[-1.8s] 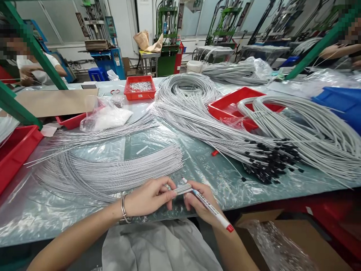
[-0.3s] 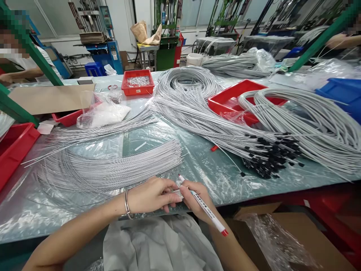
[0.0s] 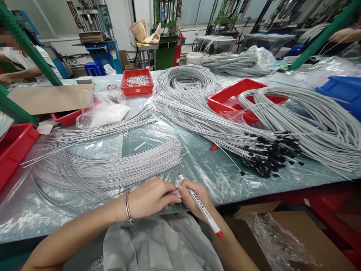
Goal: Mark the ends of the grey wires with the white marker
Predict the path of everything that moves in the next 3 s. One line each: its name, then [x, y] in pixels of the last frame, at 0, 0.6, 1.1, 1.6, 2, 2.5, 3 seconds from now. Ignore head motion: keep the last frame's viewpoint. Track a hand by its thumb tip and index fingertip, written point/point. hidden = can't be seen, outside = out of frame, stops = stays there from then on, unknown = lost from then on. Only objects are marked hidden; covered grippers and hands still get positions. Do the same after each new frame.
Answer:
white marker with red end: [201, 206] [205, 202] [210, 201] [193, 213] [205, 202] [225, 202] [214, 208]
bunch of thin grey wires: [76, 212] [75, 211] [72, 212] [73, 212] [73, 208] [74, 203] [89, 194]
left hand: [182, 198]/[172, 204] [179, 193]/[172, 202] [181, 192]/[173, 202] [183, 188]/[176, 197] [180, 192]/[175, 201] stops
right hand: [177, 189]/[184, 200] [179, 185]/[188, 200] [191, 182]/[183, 175] [180, 190]/[181, 173] [184, 188]/[180, 191] [211, 183]/[199, 177] [192, 190]/[194, 195]

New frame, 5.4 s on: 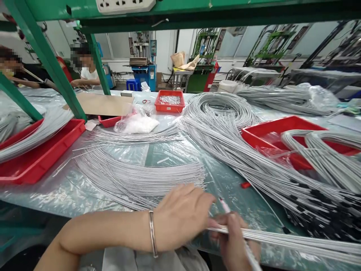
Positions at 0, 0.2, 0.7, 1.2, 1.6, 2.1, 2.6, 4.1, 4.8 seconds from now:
white marker with red end: hidden [259, 239] [240, 236] [236, 227] [245, 244] [244, 246] [231, 230] [229, 243] [234, 246]
bunch of thin grey wires: [217, 228] [197, 222] [114, 137] [127, 136] hidden hidden hidden hidden hidden
bunch of thin grey wires: hidden hidden hidden hidden hidden [127, 163] [116, 181] [114, 196] [114, 193]
left hand: [229, 236]/[211, 209] [188, 228]/[181, 227] [143, 135]/[146, 135] [146, 137]/[142, 134] [157, 168]/[154, 166] [157, 164]/[153, 164] [164, 179]/[159, 186] [198, 224]/[190, 234] [198, 208]/[188, 218]

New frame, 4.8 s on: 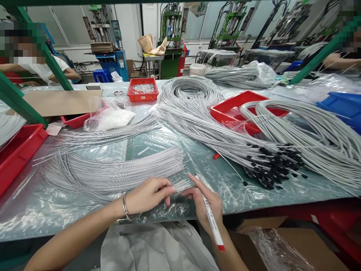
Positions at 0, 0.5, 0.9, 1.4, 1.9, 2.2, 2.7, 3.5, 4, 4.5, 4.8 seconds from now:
white marker with red end: [209, 211] [202, 214] [206, 215] [206, 213] [205, 212] [207, 211] [210, 207] [201, 217] [234, 210] [219, 213] [217, 215]
bunch of thin grey wires: [90, 200] [87, 205] [87, 208] [88, 210] [87, 209] [87, 209] [85, 209] [88, 207] [89, 205] [100, 196] [102, 196]
left hand: [177, 189]/[171, 200] [181, 197]/[173, 208] [180, 204]/[176, 208] [181, 207]/[175, 211] [182, 194]/[176, 202] [181, 193]/[175, 201] [181, 197]/[173, 207] [184, 188]/[177, 201] [187, 199]/[177, 209] stops
right hand: [191, 189]/[187, 173] [179, 197]/[183, 205] [180, 196]/[189, 211] [181, 195]/[190, 208] [179, 197]/[185, 201] [180, 192]/[182, 199] [185, 192]/[187, 196] [186, 194]/[184, 177] [222, 193]/[211, 178] [197, 195]/[197, 201] [195, 196]/[196, 202]

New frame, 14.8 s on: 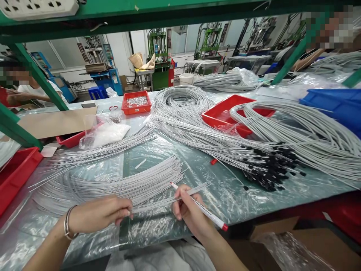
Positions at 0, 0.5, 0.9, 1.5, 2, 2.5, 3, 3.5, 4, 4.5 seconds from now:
white marker with red end: [200, 206] [222, 208] [219, 217] [201, 225] [200, 226] [201, 229] [201, 228] [201, 225] [201, 221] [201, 221]
bunch of thin grey wires: [107, 215] [105, 227] [98, 227] [93, 233] [92, 231] [90, 232] [89, 232] [87, 232] [88, 228] [88, 227]
left hand: [131, 211]/[123, 221] [163, 214]/[161, 228] [173, 213]/[172, 222] [177, 213]/[174, 220] [175, 211]/[173, 221] [177, 213]/[172, 218] [176, 209]/[173, 214] [175, 206]/[175, 211] stops
right hand: [182, 191]/[176, 197] [196, 192]/[192, 180] [192, 199]/[189, 181] [175, 207]/[182, 221] [175, 207]/[181, 224] [174, 212]/[184, 226] [175, 210]/[186, 226] [176, 207]/[185, 223] [177, 203]/[185, 219] [177, 204]/[185, 219]

